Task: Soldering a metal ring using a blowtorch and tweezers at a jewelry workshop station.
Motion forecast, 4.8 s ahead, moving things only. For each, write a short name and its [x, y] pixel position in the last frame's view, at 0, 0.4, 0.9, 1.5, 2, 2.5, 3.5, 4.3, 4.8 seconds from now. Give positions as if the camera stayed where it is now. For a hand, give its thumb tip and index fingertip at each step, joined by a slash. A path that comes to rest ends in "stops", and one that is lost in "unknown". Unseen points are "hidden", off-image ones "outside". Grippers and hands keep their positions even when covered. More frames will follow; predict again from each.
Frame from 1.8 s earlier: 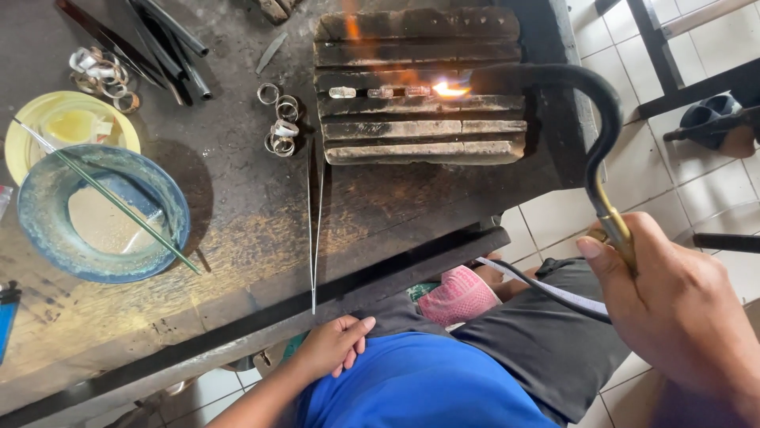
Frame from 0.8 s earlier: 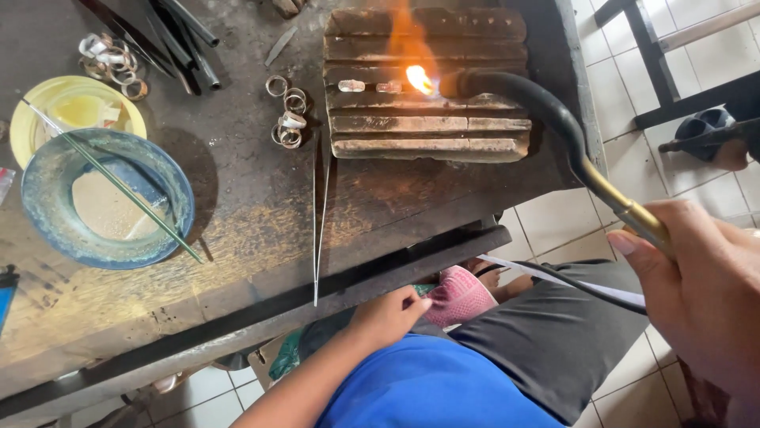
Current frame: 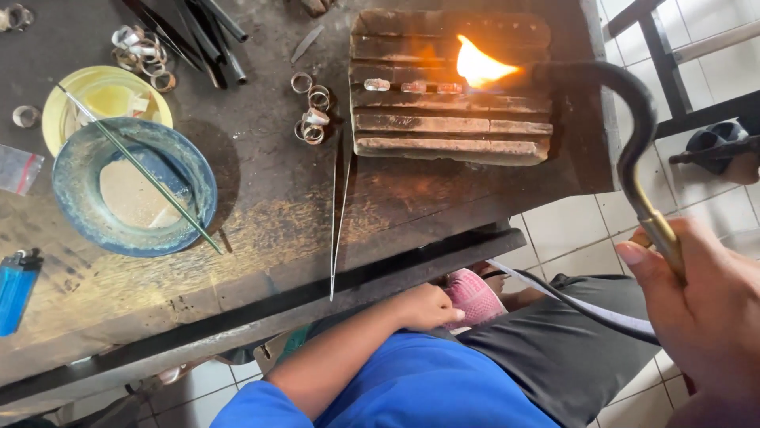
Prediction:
curved black and brass blowtorch: [638, 143] [651, 138] [669, 145] [661, 151] [595, 158] [685, 164] [616, 169] [586, 164] [623, 166]
left hand: [463, 314]/[443, 326] [372, 302]/[388, 283] [272, 94]/[283, 83] [256, 80]/[267, 71] [246, 78]/[257, 67] [251, 80]/[260, 67] [248, 78]/[258, 67] [243, 74]/[251, 60] [243, 79]/[252, 65]
right hand: [633, 246]/[641, 258] [625, 244]/[626, 253] [628, 254]/[625, 260] [623, 255]/[626, 258] [627, 246]/[643, 243] [622, 266]/[621, 267] [628, 256]/[639, 258] [616, 271]/[648, 277] [624, 262]/[641, 268]

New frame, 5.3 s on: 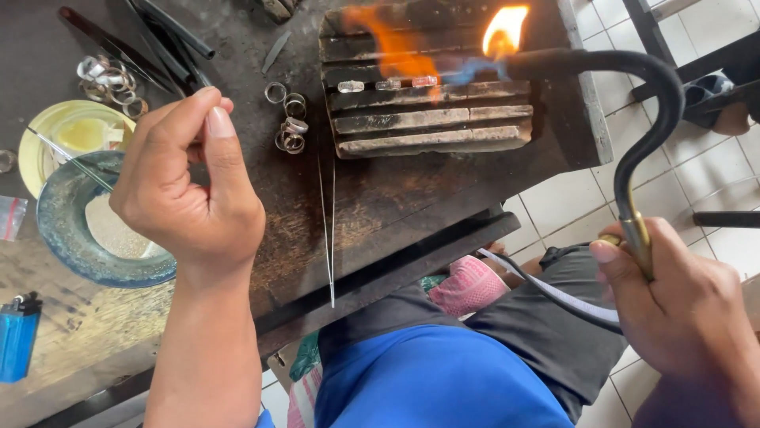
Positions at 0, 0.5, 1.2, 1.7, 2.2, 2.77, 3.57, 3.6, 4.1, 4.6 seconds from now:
curved black and brass blowtorch: [651, 140] [619, 155] [570, 142] [550, 140] [530, 143] [650, 132] [585, 130] [587, 129] [569, 126] [553, 128]
left hand: [207, 113]/[218, 97] [206, 112]/[211, 96] [181, 115]/[191, 97] [157, 122]/[162, 101] [153, 125]/[159, 103] [140, 138]/[154, 118] [271, 321]/[293, 291] [268, 322]/[293, 292] stops
right hand: [610, 249]/[610, 246] [604, 245]/[617, 238] [634, 238]/[650, 224] [637, 235]/[661, 219] [624, 236]/[651, 233] [608, 242]/[609, 239] [569, 224]/[570, 224] [570, 224]/[571, 223] [556, 219]/[550, 221] [549, 219]/[547, 222]

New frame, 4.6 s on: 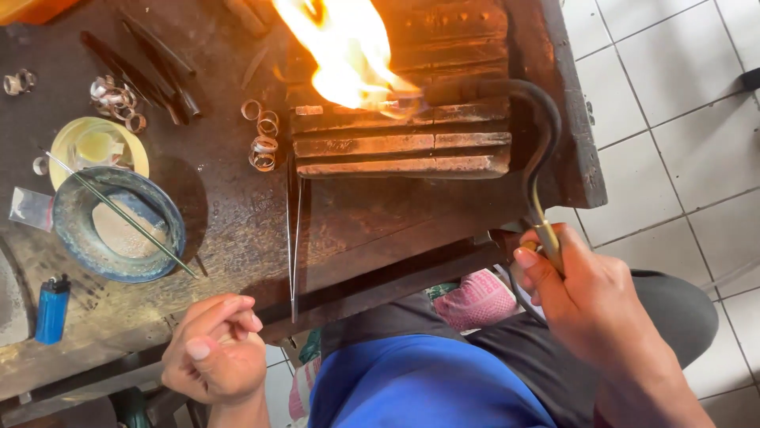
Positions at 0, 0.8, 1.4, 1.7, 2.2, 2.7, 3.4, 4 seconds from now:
curved black and brass blowtorch: [545, 152] [603, 160] [648, 202] [625, 172] [599, 170] [585, 166] [597, 171] [629, 181]
long silver tweezers: [293, 246] [293, 246] [293, 246] [294, 246] [278, 289] [217, 285] [336, 214] [337, 211]
left hand: [190, 338]/[243, 307] [233, 325]/[234, 300] [241, 301]/[275, 286] [257, 296]/[274, 287] [241, 353]/[257, 340] [225, 258]/[216, 247] [336, 206]/[317, 188] [342, 201]/[322, 183]
right hand: [528, 256]/[529, 257] [537, 263]/[548, 265] [548, 261]/[561, 259] [524, 260]/[540, 258] [521, 260]/[530, 260] [522, 257]/[532, 262] [527, 256]/[535, 252] [539, 257]/[546, 254]

